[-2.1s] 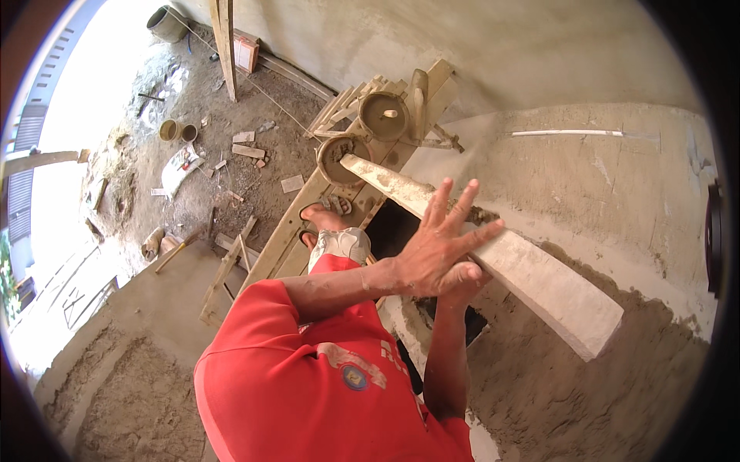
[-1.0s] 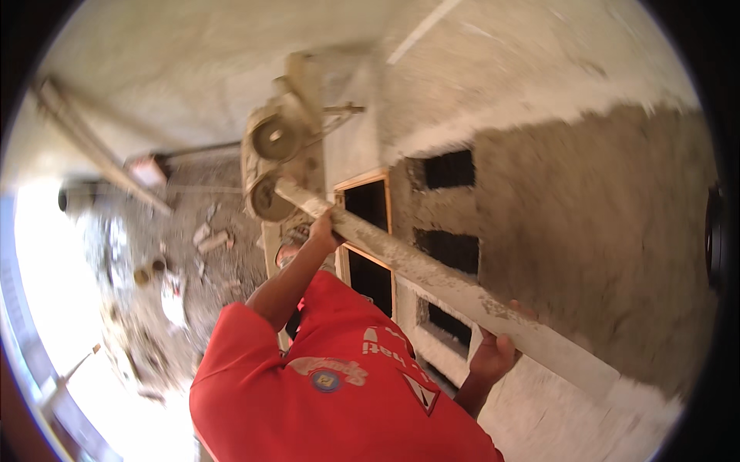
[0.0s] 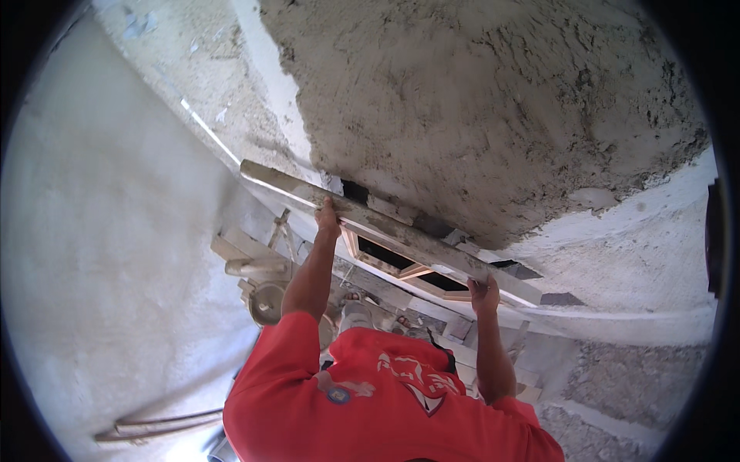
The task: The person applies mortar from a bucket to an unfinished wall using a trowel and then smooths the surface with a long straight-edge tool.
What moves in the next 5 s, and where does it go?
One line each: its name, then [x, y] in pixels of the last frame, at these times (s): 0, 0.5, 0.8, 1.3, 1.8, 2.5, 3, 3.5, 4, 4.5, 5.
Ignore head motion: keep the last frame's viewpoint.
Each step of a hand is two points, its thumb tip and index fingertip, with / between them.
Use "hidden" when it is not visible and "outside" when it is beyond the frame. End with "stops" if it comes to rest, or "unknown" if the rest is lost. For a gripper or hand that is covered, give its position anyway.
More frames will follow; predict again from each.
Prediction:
long metal straight-edge: [391, 232] [386, 214] [410, 199] [422, 187] [400, 183] [400, 155] [397, 125] [418, 137] [425, 75] [439, 166] [472, 121]
left hand: [327, 195]/[327, 203] [300, 177]/[309, 176] [307, 159]/[316, 159] [312, 144]/[325, 148] [318, 147]/[322, 156] [279, 104]/[292, 113] [244, 66]/[259, 73] [305, 87]/[311, 105] [200, 30]/[219, 31] [268, 102]/[285, 107] [206, 38]/[225, 32]
right hand: [488, 277]/[483, 271] [479, 251]/[473, 249] [528, 251]/[520, 249] [562, 267]/[578, 281] [551, 269]/[570, 254] [564, 258]/[582, 241] [568, 244]/[588, 225] [591, 262]/[610, 246] [601, 201]/[623, 184] [562, 263]/[576, 245] [597, 221]/[611, 203]

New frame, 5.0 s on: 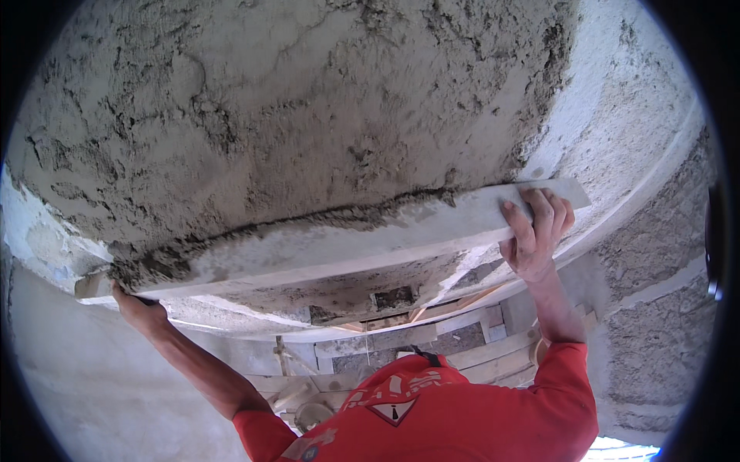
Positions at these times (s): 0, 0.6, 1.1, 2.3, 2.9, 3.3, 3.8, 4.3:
long metal straight-edge: [318, 247] [331, 249] [218, 224] [323, 155] [388, 145] [341, 337] [371, 388] [367, 411]
left hand: [115, 281]/[123, 264] [142, 280]/[157, 264] [82, 242]/[98, 234] [99, 208]/[126, 203] [115, 200]/[149, 197] [238, 356]/[247, 349] [316, 409]/[324, 402] [352, 423]/[350, 416]
right hand: [503, 225]/[505, 200] [538, 222]/[543, 198] [531, 187]/[542, 155] [611, 148]/[619, 122] [634, 171]/[644, 142] [599, 230]/[595, 190] [556, 261]/[520, 244] [405, 367]/[364, 399]

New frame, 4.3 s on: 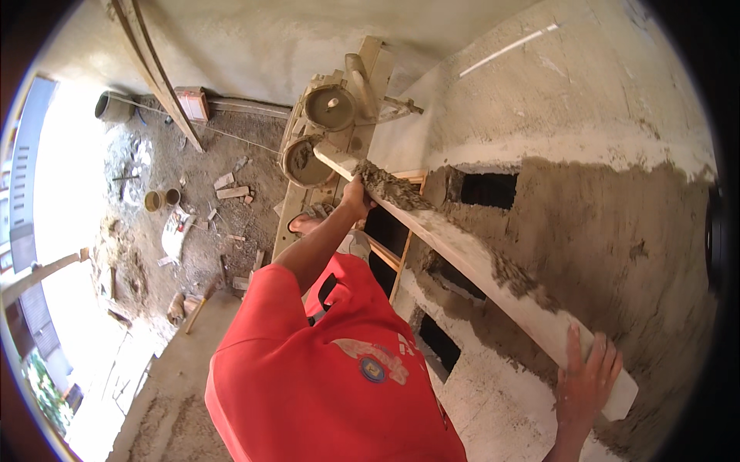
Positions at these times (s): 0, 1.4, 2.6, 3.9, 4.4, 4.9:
long metal straight-edge: [445, 239] [358, 167] [414, 200] [561, 297] [603, 329] hidden
left hand: [361, 171]/[373, 175] [418, 195]/[436, 135] [310, 167]/[306, 169] [586, 193]/[581, 197] [648, 220]/[640, 217] unknown
right hand: [579, 361]/[579, 325] [477, 187]/[461, 149] [601, 322]/[592, 240] [479, 433]/[506, 433] [503, 442]/[524, 449] outside

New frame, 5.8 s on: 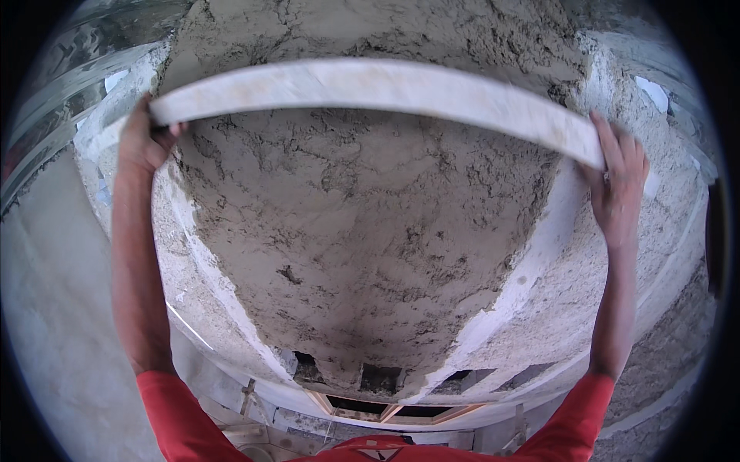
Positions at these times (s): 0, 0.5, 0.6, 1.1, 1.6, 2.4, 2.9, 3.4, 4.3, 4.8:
long metal straight-edge: [358, 84] [380, 95] [392, 124] [355, 19] [314, 30] [342, 56] [344, 130] [347, 97] [347, 83] [412, 15]
left hand: [148, 93]/[166, 98] [156, 106]/[182, 113] [177, 119]/[207, 127] [145, 69]/[169, 70] [156, 69]/[181, 76] [178, 62]/[208, 81] [201, 108]/[234, 132] [198, 84]/[228, 109] [186, 80]/[214, 103] [158, 46]/[182, 59]
right hand: [590, 156]/[594, 109] [599, 158]/[599, 111] [615, 189]/[618, 148] [619, 107]/[628, 72] [632, 111]/[634, 81] [629, 178]/[641, 155] [624, 213]/[636, 190] [626, 195]/[636, 171] [632, 188]/[643, 164] [623, 126]/[642, 102]

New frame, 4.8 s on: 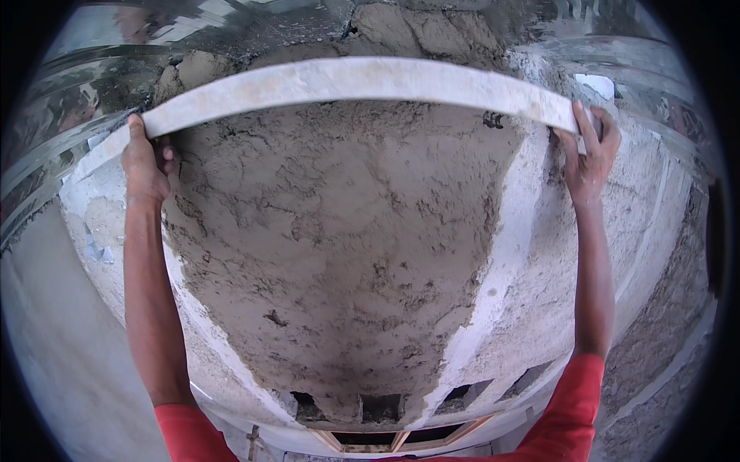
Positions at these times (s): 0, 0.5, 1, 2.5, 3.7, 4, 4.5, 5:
long metal straight-edge: [347, 79] [355, 95] [341, 278] [334, 392] [340, 407] [339, 397] [342, 422] [351, 452]
left hand: [135, 115]/[156, 127] [135, 120]/[148, 130] [182, 266]/[201, 269] [254, 380]/[268, 376] [268, 397]/[281, 395] [257, 386]/[269, 382] [267, 408]/[281, 406] [303, 447]/[313, 446]
right hand: [561, 129]/[575, 101] [564, 128]/[569, 93] [532, 266]/[536, 249] [463, 393]/[458, 378] [457, 400]/[481, 396] [465, 387]/[490, 379] [476, 414]/[477, 413] [455, 442]/[452, 443]

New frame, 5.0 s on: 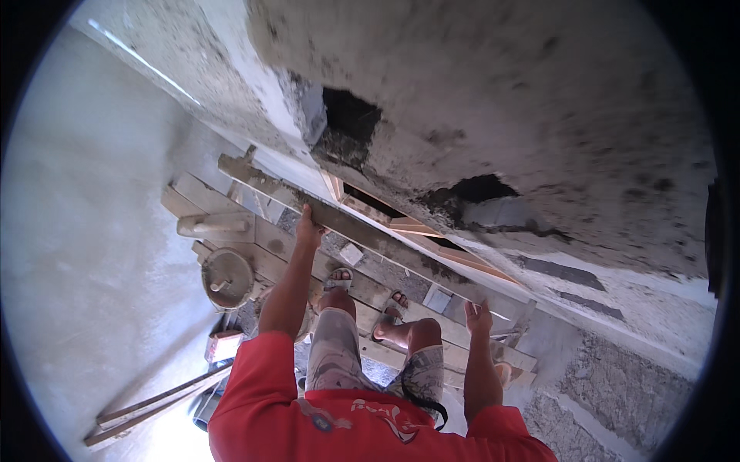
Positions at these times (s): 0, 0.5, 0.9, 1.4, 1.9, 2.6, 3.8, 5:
long metal straight-edge: [368, 237] [367, 211] [372, 205] [377, 205] [383, 208] [380, 202] [398, 206] [383, 196]
left hand: [304, 203]/[317, 205] [310, 183]/[321, 183] [310, 174]/[320, 171] [308, 167]/[317, 166] [305, 168]/[313, 164] [299, 160]/[307, 158] [314, 161]/[324, 158] [309, 154]/[320, 156]
right hand: [488, 301]/[481, 297] [458, 260]/[454, 256] [451, 251]/[448, 249] [456, 252]/[452, 248] [466, 255]/[463, 250] [464, 249]/[461, 245] [497, 265]/[494, 259] [509, 268]/[505, 260]

